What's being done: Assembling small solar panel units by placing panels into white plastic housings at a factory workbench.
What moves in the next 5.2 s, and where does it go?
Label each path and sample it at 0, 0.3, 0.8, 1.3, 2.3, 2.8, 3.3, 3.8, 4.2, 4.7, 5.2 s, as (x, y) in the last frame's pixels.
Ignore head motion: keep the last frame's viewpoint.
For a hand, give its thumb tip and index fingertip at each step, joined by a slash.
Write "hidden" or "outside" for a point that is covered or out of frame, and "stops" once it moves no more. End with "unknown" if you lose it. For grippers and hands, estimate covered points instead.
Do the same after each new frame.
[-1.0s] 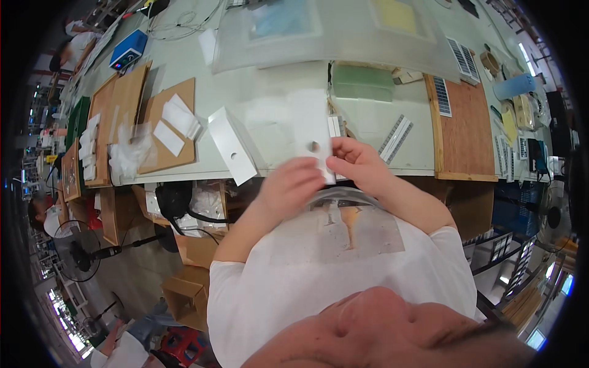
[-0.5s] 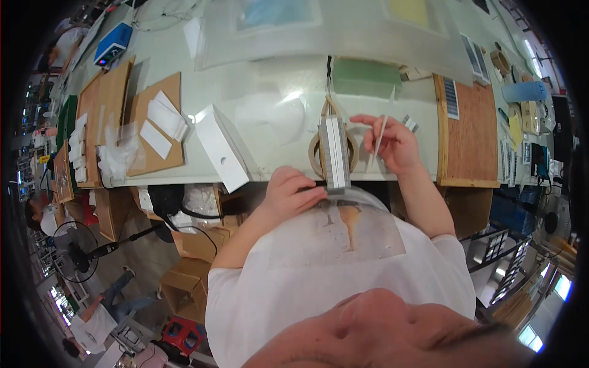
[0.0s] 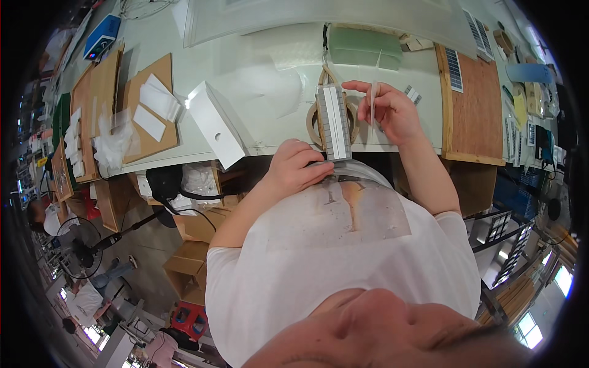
white backing sheet with round hole: (374, 97) (372, 89) (367, 88) (366, 88) (361, 102) (334, 119) (335, 119) (333, 119) (333, 121) hidden hidden
small rectangular solar panel: (334, 122) (334, 122) (334, 122) (334, 122) (334, 122) hidden hidden hidden hidden (329, 134) (328, 133)
left hand: (327, 172)/(330, 166) (327, 170)/(330, 164) (327, 170)/(330, 163) (326, 169)/(331, 163) (323, 161)/(325, 148) (324, 112)/(314, 115) (325, 113)/(312, 112) (327, 115)/(313, 115) (326, 112)/(322, 109) (299, 130)/(293, 118) (285, 135)/(290, 127)
right hand: (378, 99)/(369, 101) (376, 98)/(364, 99) (373, 98)/(351, 92) (373, 97)/(349, 89) (370, 112)/(361, 109) (350, 150)/(358, 141) (347, 151)/(359, 151) (347, 153)/(358, 152) (353, 163)/(347, 155) (360, 126)/(365, 115) (367, 125)/(368, 114)

